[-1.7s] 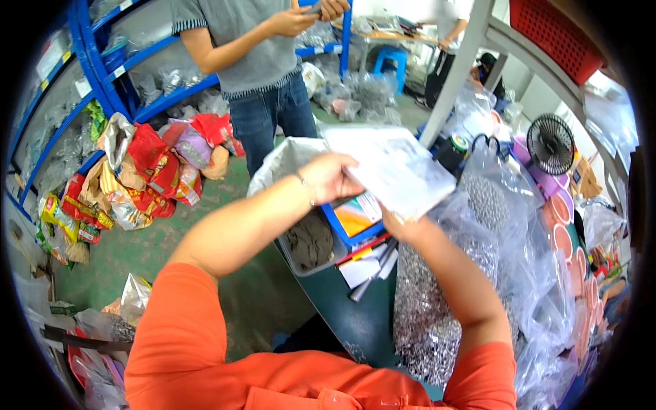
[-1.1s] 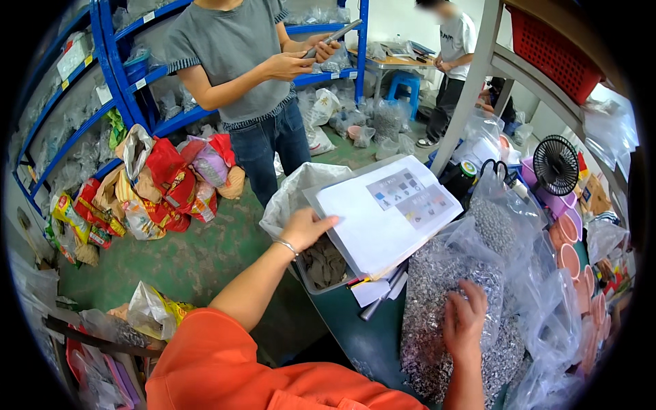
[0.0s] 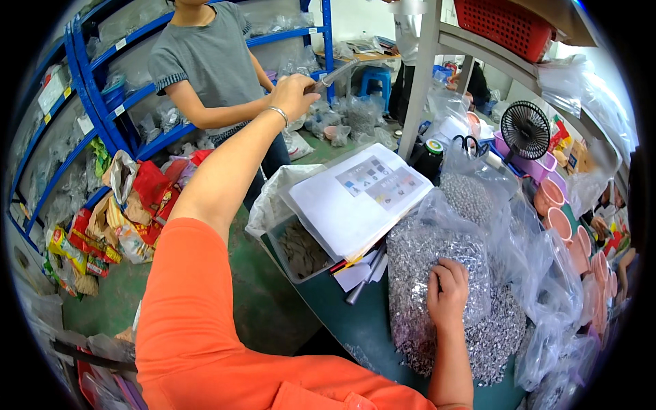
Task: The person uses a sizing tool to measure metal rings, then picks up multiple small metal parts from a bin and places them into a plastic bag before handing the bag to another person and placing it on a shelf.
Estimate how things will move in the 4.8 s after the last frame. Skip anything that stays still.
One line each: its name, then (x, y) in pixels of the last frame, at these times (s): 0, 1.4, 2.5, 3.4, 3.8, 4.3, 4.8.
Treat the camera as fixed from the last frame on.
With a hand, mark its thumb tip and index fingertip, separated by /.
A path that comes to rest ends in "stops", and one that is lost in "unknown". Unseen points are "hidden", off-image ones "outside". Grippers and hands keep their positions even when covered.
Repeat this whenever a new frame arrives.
tapered metal ring sizing stick: (332, 76) (391, 280) (391, 284) (382, 290) (380, 288) (380, 285) (344, 259)
silver metal ring: hidden (385, 269) (383, 279) (377, 286) (376, 285) (375, 279) (340, 246)
left hand: (315, 95)/(311, 86) (376, 260)/(393, 257) (377, 288)/(389, 270) (372, 295)/(383, 268) (371, 291)/(379, 265) (370, 284)/(377, 260) (334, 247)/(340, 230)
right hand: (437, 274)/(438, 269) (391, 338)/(385, 317) (388, 345)/(384, 321) (401, 338)/(406, 318) (399, 338)/(405, 317) (398, 337)/(404, 313) (373, 310)/(378, 283)

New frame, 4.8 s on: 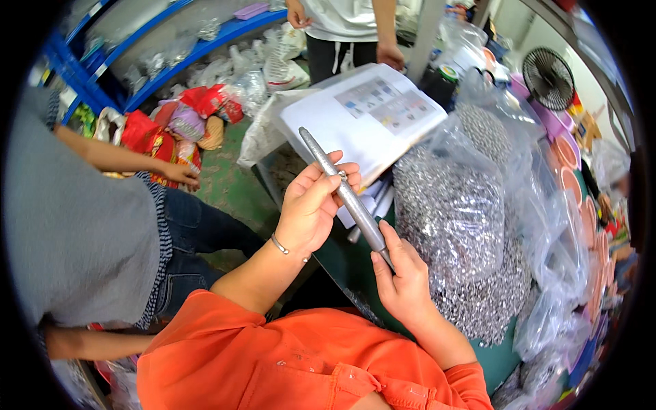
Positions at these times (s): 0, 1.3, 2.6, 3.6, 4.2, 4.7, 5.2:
tapered metal ring sizing stick: (346, 193) (277, 172) (266, 172) (286, 195) (305, 198) (302, 198) (313, 197)
silver metal ring: (340, 176) (267, 155) (246, 147) (206, 134) (252, 137) (251, 146) (255, 145)
left hand: (333, 178)/(341, 157) (247, 155)/(268, 141) (237, 152)/(255, 136) (192, 133)/(202, 117) (240, 136)/(256, 127) (236, 139)/(247, 133) (244, 141)/(251, 130)
right hand: (379, 255)/(386, 223) (316, 224)/(317, 192) (297, 220)/(298, 183) (333, 251)/(317, 226) (349, 255)/(335, 233) (349, 258)/(335, 237) (351, 263)/(339, 234)

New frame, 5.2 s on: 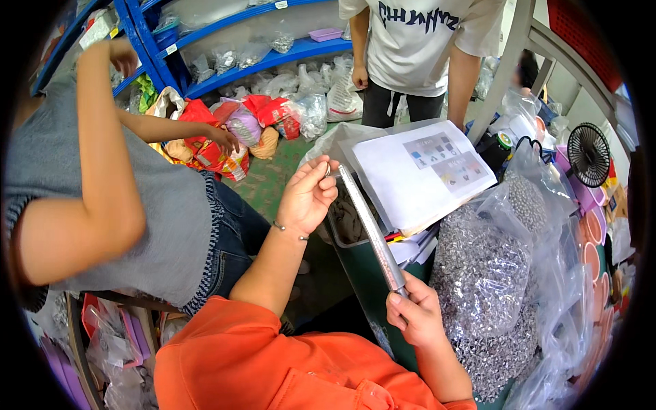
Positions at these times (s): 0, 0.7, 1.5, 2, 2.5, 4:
tapered metal ring sizing stick: (372, 232) (363, 218) (366, 225) (366, 225) (367, 224) (373, 230)
silver metal ring: (329, 170) (350, 198) (355, 199) (358, 208) (360, 206) (363, 203)
left hand: (319, 164)/(328, 155) (335, 189)/(357, 186) (344, 198)/(362, 191) (348, 208)/(367, 198) (350, 210)/(369, 197) (354, 205)/(370, 192)
right hand: (392, 297)/(386, 270) (388, 284)/(375, 261) (397, 282)/(374, 266) (392, 287)/(375, 267) (389, 289)/(377, 264) (400, 286)/(377, 267)

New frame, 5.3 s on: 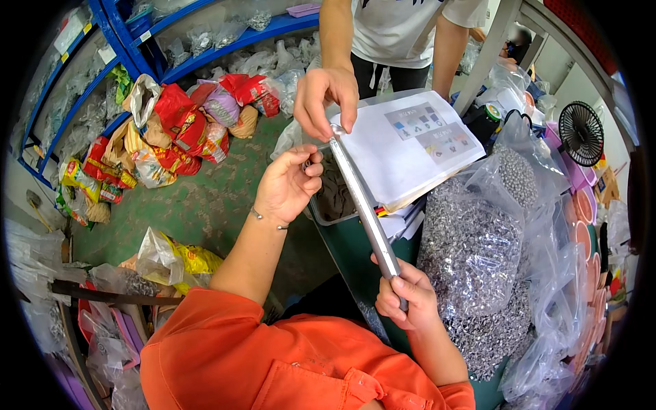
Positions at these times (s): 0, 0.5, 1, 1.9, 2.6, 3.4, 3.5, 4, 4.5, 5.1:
tapered metal ring sizing stick: (365, 213) (367, 210) (384, 206) (379, 207) (377, 211) (374, 218) (374, 218) (374, 221) (384, 207) (405, 194)
silver metal ring: (306, 164) (323, 170) hidden hidden hidden hidden hidden hidden hidden (378, 229)
left hand: (299, 154)/(311, 148) (316, 156)/(331, 155) (339, 182)/(360, 187) (345, 188)/(362, 186) (359, 192)/(377, 192) (351, 182)/(378, 181) (354, 184)/(377, 181) (359, 188)/(376, 179) (376, 207)/(388, 211) (391, 242)/(401, 225)
right hand: (399, 278)/(375, 258) (397, 278)/(374, 257) (408, 274)/(382, 252) (402, 273)/(381, 251) (401, 271)/(376, 252) (395, 281)/(374, 260) (395, 281)/(374, 260) (397, 275)/(372, 258) (385, 275)/(375, 251) (376, 280)/(374, 262)

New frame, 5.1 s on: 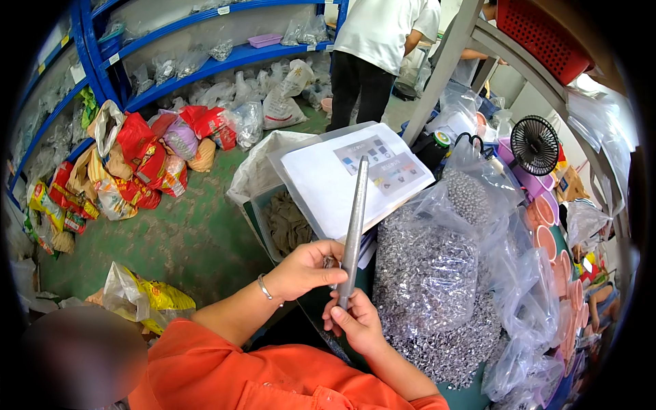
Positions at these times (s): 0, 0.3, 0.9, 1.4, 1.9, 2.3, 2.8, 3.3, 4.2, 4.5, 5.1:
tapered metal ring sizing stick: (355, 228) (339, 228) (366, 267) (359, 269) (327, 142) (337, 135) (326, 117) (344, 104) (359, 144) (362, 190) (384, 227)
silver metal ring: (330, 262) (330, 275) (331, 298) (323, 287) (302, 167) (314, 164) hidden hidden hidden hidden hidden
left hand: (344, 274)/(353, 258) (348, 280)/(354, 265) (344, 313)/(362, 291) (339, 300)/(348, 278) (329, 173)/(326, 152) (338, 164)/(334, 143) (325, 107)/(347, 116) (337, 95)/(358, 103) (357, 161)/(365, 155) (350, 211)/(367, 187) (389, 260)/(382, 236)
right hand: (334, 309)/(331, 293) (328, 313)/(329, 290) (320, 339)/(316, 326) (318, 334)/(311, 328) (387, 343)/(386, 337) (435, 345)/(440, 336) (442, 287)/(452, 272) unknown

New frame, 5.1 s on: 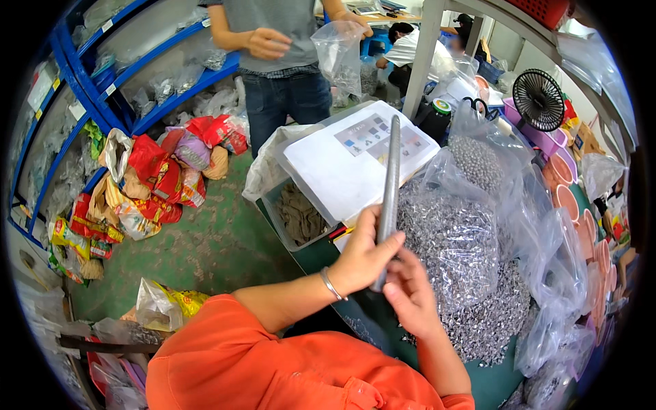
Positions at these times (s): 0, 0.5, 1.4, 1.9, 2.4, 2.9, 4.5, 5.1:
tapered metal ring sizing stick: (390, 203) (395, 249) (371, 249) (370, 242) (370, 242) (370, 242) (369, 226) (444, 205)
small clear plastic bag of rings: (340, 57) (340, 57) (340, 57) (351, 137) (351, 138) (347, 138) (343, 135) (343, 135)
silver metal ring: hidden hidden hidden hidden hidden hidden (276, 126) (267, 192)
left hand: (399, 236)/(390, 212) (377, 267)/(384, 243) (305, 181)/(306, 174) (334, 136)/(348, 137) (357, 149)/(367, 130) (360, 145)/(359, 132) (271, 122)/(279, 116) (263, 190)/(266, 187)
right hand: (390, 287)/(403, 250) (374, 314)/(369, 301) (356, 272)/(357, 274) (364, 271)/(363, 263) (372, 294)/(367, 291) (377, 297)/(372, 294) (337, 258)/(336, 252) (428, 226)/(435, 202)

